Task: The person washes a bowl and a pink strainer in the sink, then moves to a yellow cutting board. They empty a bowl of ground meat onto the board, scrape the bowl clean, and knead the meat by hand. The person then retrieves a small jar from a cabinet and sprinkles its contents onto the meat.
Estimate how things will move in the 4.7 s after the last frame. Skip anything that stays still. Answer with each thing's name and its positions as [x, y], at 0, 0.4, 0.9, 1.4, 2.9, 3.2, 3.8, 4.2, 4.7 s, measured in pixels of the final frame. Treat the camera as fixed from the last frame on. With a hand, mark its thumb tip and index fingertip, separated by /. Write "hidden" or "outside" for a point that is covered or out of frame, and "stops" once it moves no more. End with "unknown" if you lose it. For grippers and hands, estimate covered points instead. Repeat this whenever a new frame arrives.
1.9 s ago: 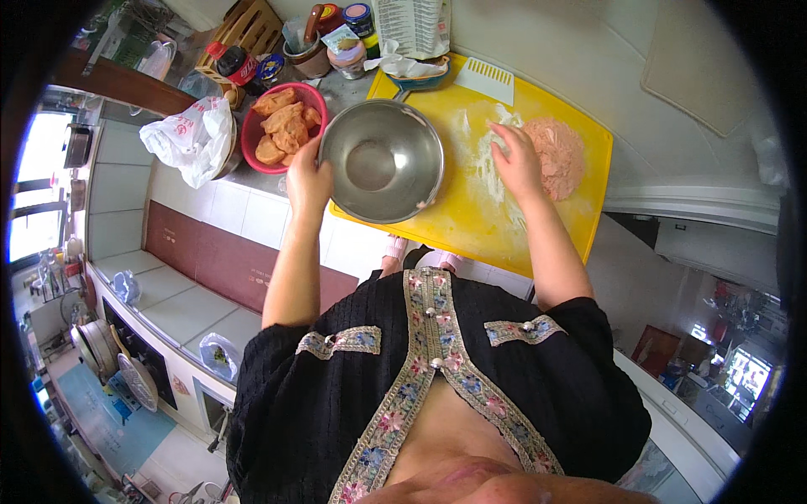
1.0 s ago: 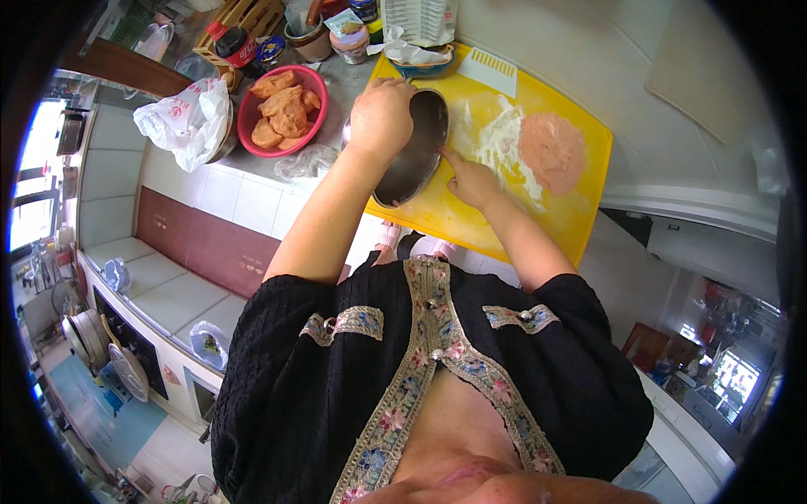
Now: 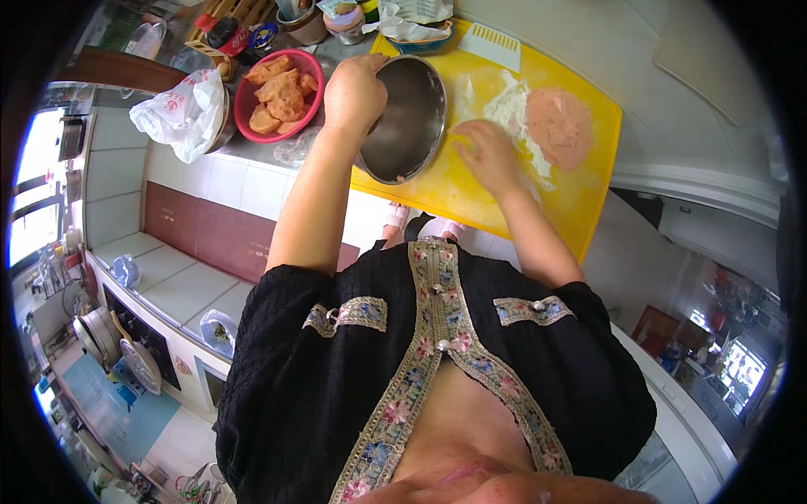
stainless steel mixing bowl: [400, 120] [417, 86] [424, 62] [422, 63] [212, 403] [199, 388] [206, 383] [223, 403] hidden
left hand: [371, 77]/[385, 58] [372, 73]/[383, 48] [354, 78]/[362, 49] [349, 82]/[355, 53] [240, 401]/[241, 405] [237, 378]/[237, 377] [225, 360]/[225, 360] [362, 162]/[363, 151] [485, 63]/[479, 49]
right hand: [459, 148]/[458, 127] [427, 164]/[423, 156] [437, 158]/[440, 149] [475, 124]/[483, 114] [548, 83]/[547, 90] [542, 112]/[540, 110] [556, 132]/[561, 115] [564, 150]/[560, 138] [586, 145]/[576, 133]

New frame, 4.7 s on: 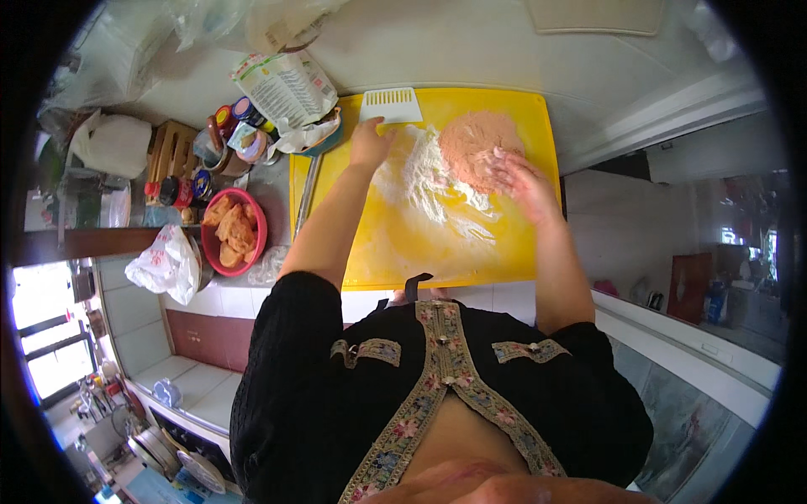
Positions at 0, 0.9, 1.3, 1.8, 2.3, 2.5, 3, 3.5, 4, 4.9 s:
left hand: [391, 128]/[382, 116] [425, 187]/[433, 172] [440, 175]/[440, 174] [422, 156]/[423, 154] [438, 161]/[437, 165] [446, 164]/[452, 172] [429, 156]/[428, 155] [420, 179]/[421, 176] [422, 174]/[415, 173] [427, 167]/[437, 172]
right hand: [511, 162]/[499, 154] [439, 223]/[443, 195] [466, 174]/[450, 168] [455, 189]/[452, 175] [468, 176]/[457, 166] [437, 192]/[446, 166] [448, 211]/[456, 180] [440, 219]/[446, 191] [414, 233]/[416, 200] [459, 171]/[442, 160]

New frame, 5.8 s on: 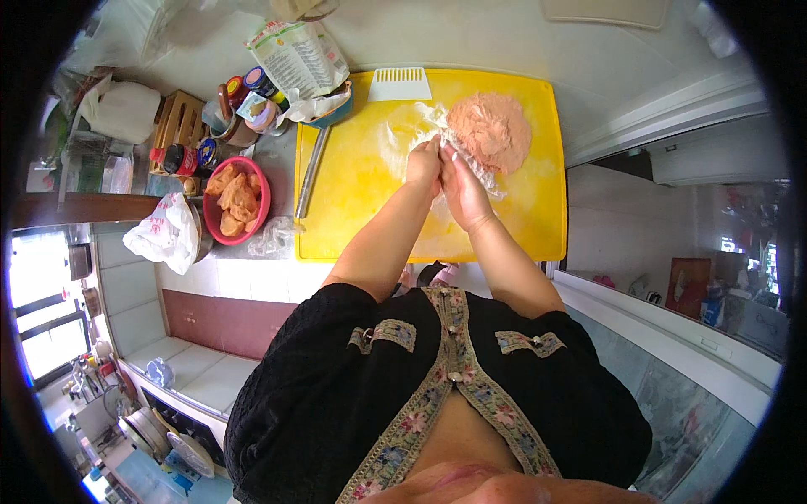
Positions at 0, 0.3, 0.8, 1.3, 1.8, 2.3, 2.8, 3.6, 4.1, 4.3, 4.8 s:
left hand: [436, 136]/[445, 140] [431, 127]/[437, 129] [428, 152]/[424, 160] [421, 154]/[421, 153] [439, 150]/[444, 155] [436, 142]/[435, 144] [438, 132]/[442, 130] [433, 129]/[436, 135] [442, 140]/[449, 136] [434, 134]/[439, 130] [421, 123]/[430, 130]
right hand: [461, 153]/[441, 142] [460, 158]/[448, 147] [438, 207]/[455, 178] [430, 188]/[432, 158] [446, 183]/[442, 152] [439, 184]/[437, 147] [456, 151]/[445, 132] [448, 134]/[447, 138] [452, 133]/[453, 126] [443, 137]/[446, 124] [422, 154]/[444, 122]

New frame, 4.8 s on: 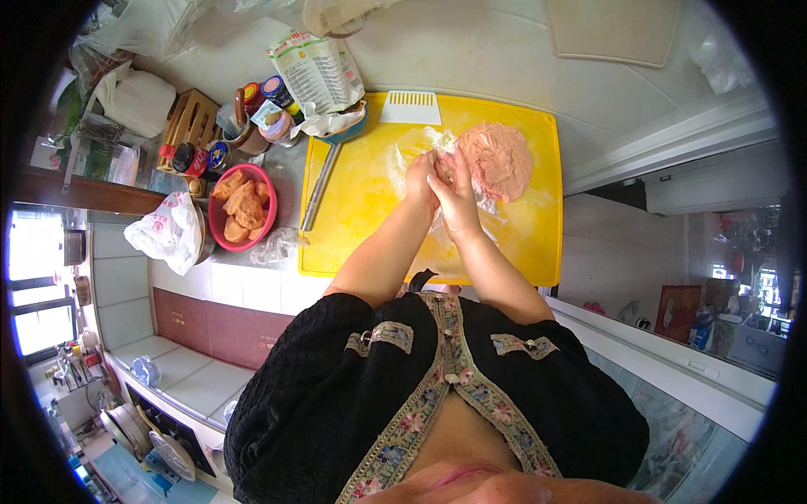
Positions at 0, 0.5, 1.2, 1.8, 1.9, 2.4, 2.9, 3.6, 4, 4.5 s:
white slotted plastic dough scraper: [411, 108] [411, 108] [411, 108] [411, 108] [411, 108] [411, 108] [411, 108] [417, 109] [427, 106] [501, 155]
left hand: [431, 149]/[439, 156] [438, 162]/[447, 157] [412, 150]/[435, 151] [413, 155]/[449, 158] [421, 154]/[449, 156] [439, 177]/[443, 170] [466, 195]/[470, 165] [403, 110]/[386, 94] [410, 103]/[407, 104] [448, 124]/[446, 116]
right hand: [431, 179]/[454, 150] [442, 168]/[448, 153] [413, 189]/[416, 162] [438, 171]/[442, 151] [459, 163]/[462, 145] [448, 182]/[444, 167] [475, 164]/[454, 152] [460, 195]/[457, 186] [465, 183]/[476, 165] [505, 161]/[506, 151]

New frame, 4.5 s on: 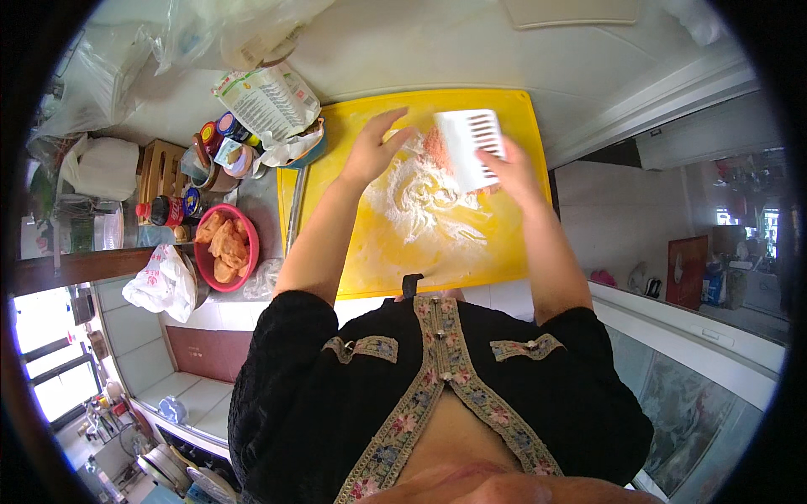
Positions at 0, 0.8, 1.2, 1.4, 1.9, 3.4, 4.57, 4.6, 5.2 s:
lump of pink ground meat mixture: [440, 152] [464, 153] [454, 148] [457, 153] [457, 153] [428, 169] [405, 175] [397, 177] [395, 188]
white slotted plastic dough scraper: [472, 149] [512, 148] [458, 141] [507, 143] [491, 117] [454, 155] [425, 158] [412, 156] [455, 132]
left hand: [409, 127]/[406, 118] [379, 211]/[372, 197] [379, 210]/[372, 196] [378, 211]/[370, 198] [380, 213]/[373, 199] [381, 213]/[374, 200] [406, 193]/[402, 173] [399, 190]/[392, 171] [394, 208]/[389, 188]
right hand: [478, 152]/[478, 141] [512, 145]/[516, 144] [461, 165]/[463, 166] [494, 147]/[494, 139] [493, 113]/[495, 109] [460, 158]/[463, 152] [431, 165]/[438, 163] [423, 161]/[428, 159] [462, 128]/[465, 126]

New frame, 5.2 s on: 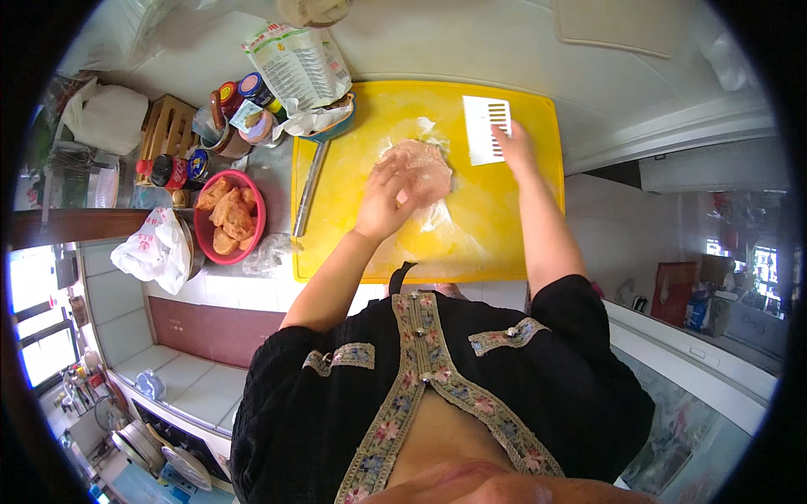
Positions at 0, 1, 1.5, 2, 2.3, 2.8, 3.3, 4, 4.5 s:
white slotted plastic dough scraper: [487, 130] [502, 129] [483, 132] [463, 139] [438, 127] [363, 173] [325, 210] stops
left hand: [419, 194]/[417, 174] [407, 189]/[405, 170] [407, 181]/[404, 158] [364, 177]/[356, 158] [366, 181]/[355, 157] [348, 183]/[346, 171] [389, 170]/[396, 166] [427, 182]/[418, 156] [376, 167]/[360, 143]
right hand: [492, 127]/[495, 125] [508, 124]/[508, 123] [498, 126]/[494, 124] [461, 137]/[453, 127] [455, 145]/[453, 137] [468, 134]/[429, 136] [471, 143]/[413, 140] [505, 152]/[467, 136] [419, 187]/[424, 157]

